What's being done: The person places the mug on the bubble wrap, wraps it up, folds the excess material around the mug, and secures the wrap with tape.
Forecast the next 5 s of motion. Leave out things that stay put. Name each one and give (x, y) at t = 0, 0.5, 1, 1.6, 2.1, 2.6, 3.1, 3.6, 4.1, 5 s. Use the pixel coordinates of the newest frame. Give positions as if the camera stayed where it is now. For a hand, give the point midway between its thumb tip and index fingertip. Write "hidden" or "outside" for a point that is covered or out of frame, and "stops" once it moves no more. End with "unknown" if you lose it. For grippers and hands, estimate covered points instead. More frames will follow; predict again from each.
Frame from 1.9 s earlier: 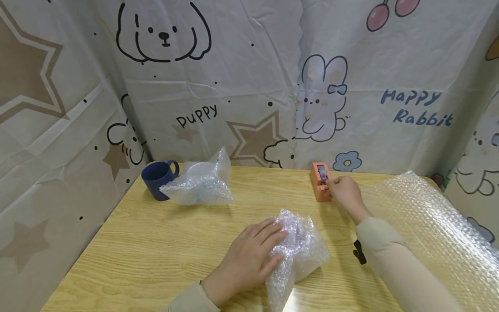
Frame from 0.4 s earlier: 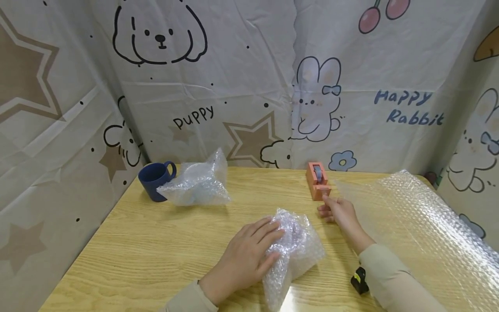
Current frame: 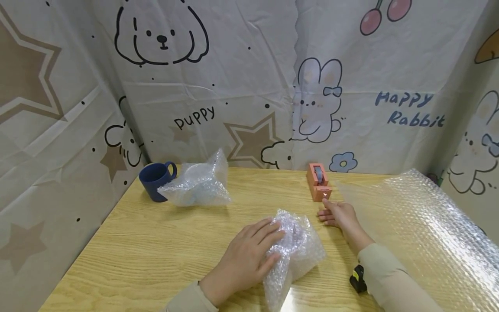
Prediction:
strip of clear tape: (324, 197) (324, 197) (324, 199) (316, 202) (303, 205) (294, 207) (292, 207) (291, 213) (295, 217) (298, 222)
left hand: (277, 240) (276, 240) (277, 240) (277, 240) (277, 240) (278, 234) (278, 233) (276, 232) (280, 229) (280, 230)
right hand: (315, 201) (314, 199) (314, 202) (307, 202) (298, 198) (290, 210) (288, 210) (288, 216) (293, 216) (295, 221)

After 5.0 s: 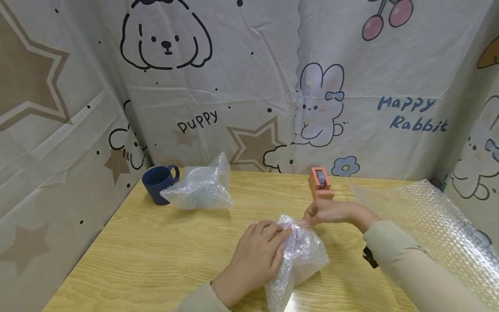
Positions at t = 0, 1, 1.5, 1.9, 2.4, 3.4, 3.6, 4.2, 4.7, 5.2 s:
bubble-wrapped purple bundle: (298, 256) (296, 254) (296, 254) (296, 254) (296, 256) (298, 255) (299, 255) (299, 256) (296, 253) (282, 226)
left hand: (282, 234) (281, 235) (281, 234) (279, 233) (278, 236) (290, 241) (295, 241) (292, 241) (292, 235) (279, 207)
right hand: (297, 224) (289, 234) (294, 227) (294, 222) (300, 220) (318, 224) stops

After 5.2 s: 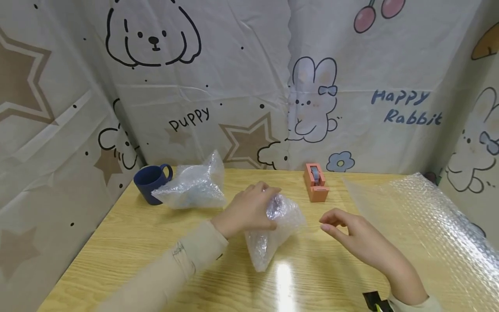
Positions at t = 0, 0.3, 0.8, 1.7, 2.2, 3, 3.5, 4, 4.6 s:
bubble-wrapped purple bundle: (275, 224) (272, 203) (271, 189) (268, 186) (268, 187) (263, 186) stops
left hand: (273, 205) (268, 187) (267, 174) (265, 171) (269, 166) (247, 207) (230, 245) (219, 254) (215, 256)
right hand: (311, 222) (311, 222) (308, 223) (303, 227) (304, 228) (320, 237) (348, 245) (367, 253) (374, 261)

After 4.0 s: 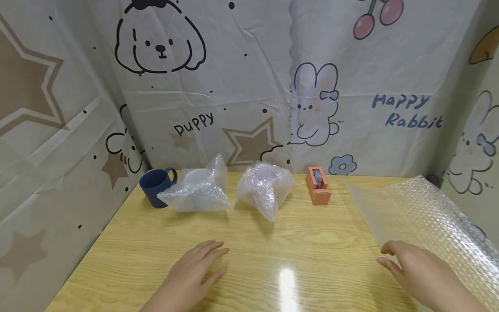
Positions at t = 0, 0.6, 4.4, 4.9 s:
bubble wrap sheet: (427, 238) (428, 239) hidden (294, 268)
left hand: (223, 255) (219, 257) (187, 261) (185, 259)
right hand: (370, 254) (377, 263) unknown

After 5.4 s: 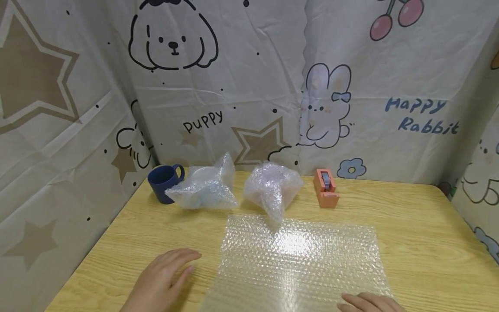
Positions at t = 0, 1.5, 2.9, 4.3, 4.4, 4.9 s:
dark blue mug: (164, 185) (164, 185) (166, 183) (150, 177) (147, 173) (145, 173)
left hand: (195, 258) (185, 218) (167, 169) (150, 162) stops
right hand: outside (373, 245) (362, 246) (364, 249) stops

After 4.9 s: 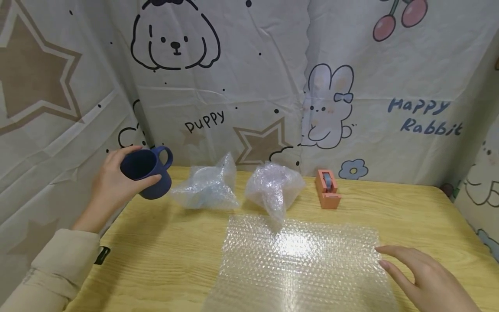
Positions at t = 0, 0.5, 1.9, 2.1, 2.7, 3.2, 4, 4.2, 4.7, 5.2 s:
dark blue mug: (147, 173) (178, 191) (298, 245) (305, 249) (309, 255) (308, 256) (303, 255) stops
left hand: (149, 161) (180, 183) (297, 243) (303, 249) (305, 257) (305, 252) (283, 245) (277, 246) (272, 256) (273, 260)
right hand: (366, 252) (367, 253) (376, 255) (374, 256) (371, 257) (370, 258) (364, 229) (366, 221) (358, 222) (359, 231)

